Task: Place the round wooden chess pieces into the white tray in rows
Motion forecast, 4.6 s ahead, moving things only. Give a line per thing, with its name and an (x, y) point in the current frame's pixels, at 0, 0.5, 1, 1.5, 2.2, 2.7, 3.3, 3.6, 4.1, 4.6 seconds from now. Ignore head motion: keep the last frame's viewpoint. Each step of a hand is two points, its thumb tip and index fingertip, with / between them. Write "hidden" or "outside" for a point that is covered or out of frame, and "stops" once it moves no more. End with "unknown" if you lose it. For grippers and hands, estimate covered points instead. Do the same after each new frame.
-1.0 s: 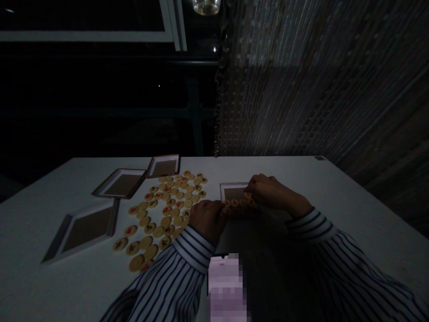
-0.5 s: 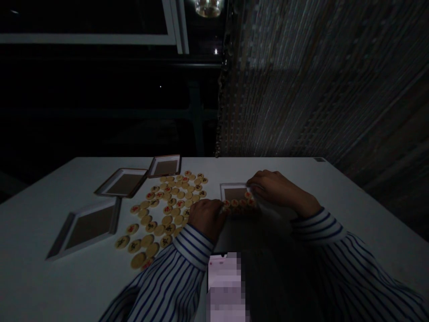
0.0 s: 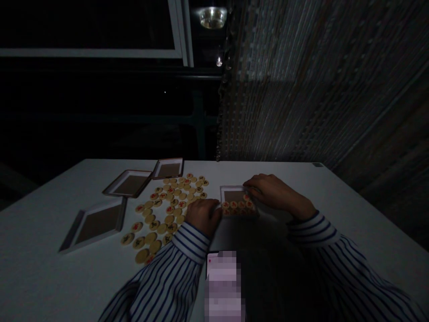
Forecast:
left hand: (219, 209)/(219, 202) (208, 201)/(207, 196) (190, 191)/(189, 188) (179, 183)/(177, 181) (140, 191)/(141, 189) (135, 194)/(136, 190) (161, 208)/(165, 201) (167, 210)/(170, 204) (168, 210)/(171, 204) (171, 210)/(171, 204)
right hand: (249, 188)/(244, 187) (248, 186)/(241, 184) (248, 186)/(241, 183) (249, 184)/(242, 180) (240, 187)/(234, 181) (230, 192)/(225, 188) (192, 194)/(189, 194) (186, 196)/(183, 198) (184, 197)/(180, 199) (183, 197)/(180, 200)

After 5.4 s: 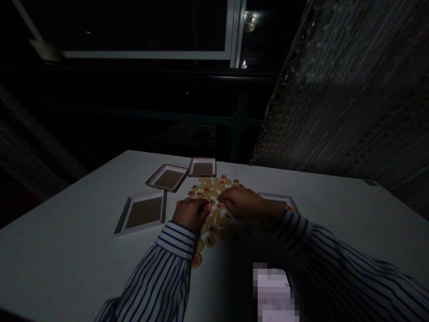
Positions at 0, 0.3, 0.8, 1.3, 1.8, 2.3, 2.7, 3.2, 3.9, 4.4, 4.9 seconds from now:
round wooden chess piece with red character: (208, 207) (208, 203) (211, 201) (218, 204) (232, 204) (254, 205) (266, 204) (275, 204) (272, 202) (272, 202) (280, 200)
left hand: (208, 208)/(208, 204) (208, 204)/(208, 197) (212, 204)/(210, 194) (219, 206)/(216, 197) (234, 207)/(231, 195) (255, 209)/(254, 198) (267, 207)/(265, 196) (275, 208)/(274, 198) (274, 203)/(270, 200) (269, 205)/(268, 201) (264, 219)/(264, 213)
right hand: (224, 200)/(218, 202) (227, 199)/(219, 199) (231, 199)/(225, 199) (244, 197)/(234, 196) (262, 197)/(250, 193) (275, 200)/(263, 198) (280, 200)/(271, 199) (279, 203)/(272, 200) (278, 202)/(269, 199) (276, 205)/(268, 199) (284, 202)/(278, 199)

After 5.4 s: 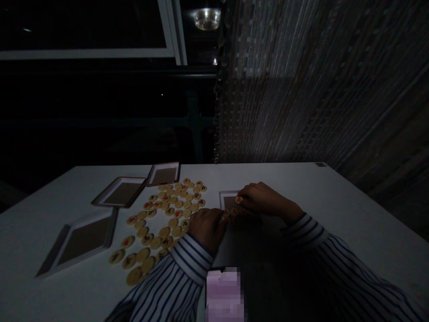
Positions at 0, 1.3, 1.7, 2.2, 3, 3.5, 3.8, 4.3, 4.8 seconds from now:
left hand: (224, 220)/(224, 214) (225, 220)/(225, 214) (224, 221)/(224, 214) (225, 220)/(225, 214) (225, 220)/(225, 213) (222, 220)/(223, 212) (214, 216)/(217, 208) (215, 213)/(217, 207) (213, 213)/(213, 206)
right hand: (240, 200)/(241, 201) (243, 203)/(242, 205) (244, 203)/(242, 206) (245, 203)/(242, 205) (245, 202)/(242, 205) (247, 193)/(242, 194) (246, 193)/(241, 194) (245, 195)/(239, 196) (241, 198)/(236, 199)

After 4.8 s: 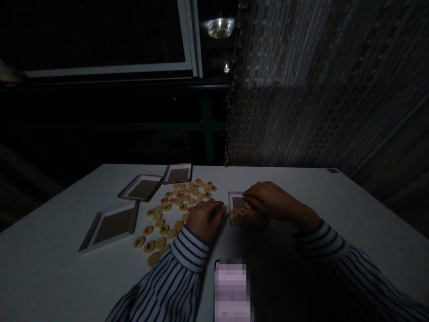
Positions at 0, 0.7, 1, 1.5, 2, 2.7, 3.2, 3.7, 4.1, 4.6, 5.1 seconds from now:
round wooden chess piece with red character: (164, 200) (164, 200) hidden hidden hidden (166, 198) (167, 199) (166, 199) (165, 197) (164, 192) (167, 191)
left hand: (223, 210)/(223, 204) (203, 211)/(203, 205) (189, 206)/(188, 198) (166, 194)/(166, 189) (162, 198)/(162, 192) (165, 199)/(164, 196) (165, 199)/(166, 198) (165, 199)/(165, 198) (164, 195)/(164, 190) (164, 193)/(163, 186) (167, 193)/(164, 185)
right hand: (249, 198)/(244, 199) (246, 197)/(239, 194) (241, 194)/(235, 192) (219, 192)/(215, 191) (197, 192)/(195, 192) (178, 196)/(176, 197) (177, 197)/(178, 201) (177, 198)/(177, 200) (180, 197)/(177, 197) (185, 195)/(182, 196) (194, 192)/(190, 189)

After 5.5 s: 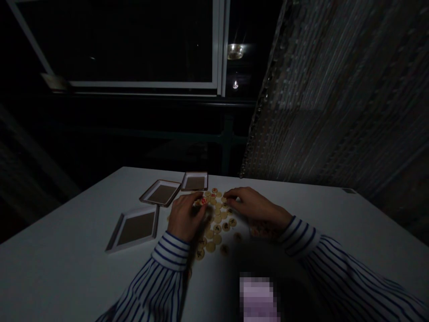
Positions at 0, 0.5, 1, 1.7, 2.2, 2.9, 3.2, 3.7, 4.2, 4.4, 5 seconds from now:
round wooden chess piece with red character: (203, 202) (224, 205) (239, 206) (247, 209) (248, 208) (248, 210) (256, 205) (260, 209) (260, 213) stops
left hand: (204, 204)/(202, 195) (225, 209)/(225, 197) (239, 210)/(239, 199) (247, 212)/(246, 202) (249, 209)/(245, 207) (247, 211)/(245, 208) (246, 220)/(246, 213) (251, 232)/(252, 226) (252, 232)/(253, 230) stops
right hand: (229, 201)/(223, 198) (241, 203)/(232, 200) (250, 205)/(240, 203) (252, 207)/(246, 206) (251, 207)/(246, 205) (249, 212)/(245, 207) (257, 207)/(252, 203) (261, 210)/(259, 208) (260, 213)/(260, 214) stops

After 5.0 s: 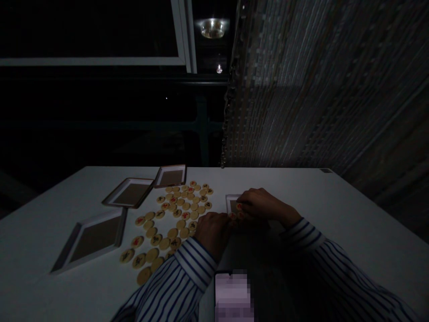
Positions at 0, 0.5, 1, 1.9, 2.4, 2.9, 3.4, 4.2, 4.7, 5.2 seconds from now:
left hand: (231, 224)/(234, 222) (231, 225)/(233, 222) (231, 225)/(233, 222) (220, 215)/(220, 208) (200, 200)/(198, 195) (171, 195)/(169, 191) (151, 202)/(152, 200) (137, 209)/(139, 207) (139, 210)/(141, 206) (135, 212)/(137, 207)
right hand: (242, 205)/(238, 205) (246, 206)/(241, 208) (245, 206)/(238, 206) (249, 195)/(245, 196) (253, 189)/(246, 188) (250, 188)/(243, 185) (241, 193)/(234, 189) (236, 192)/(229, 189) (223, 191)/(217, 187) (210, 193)/(205, 190)

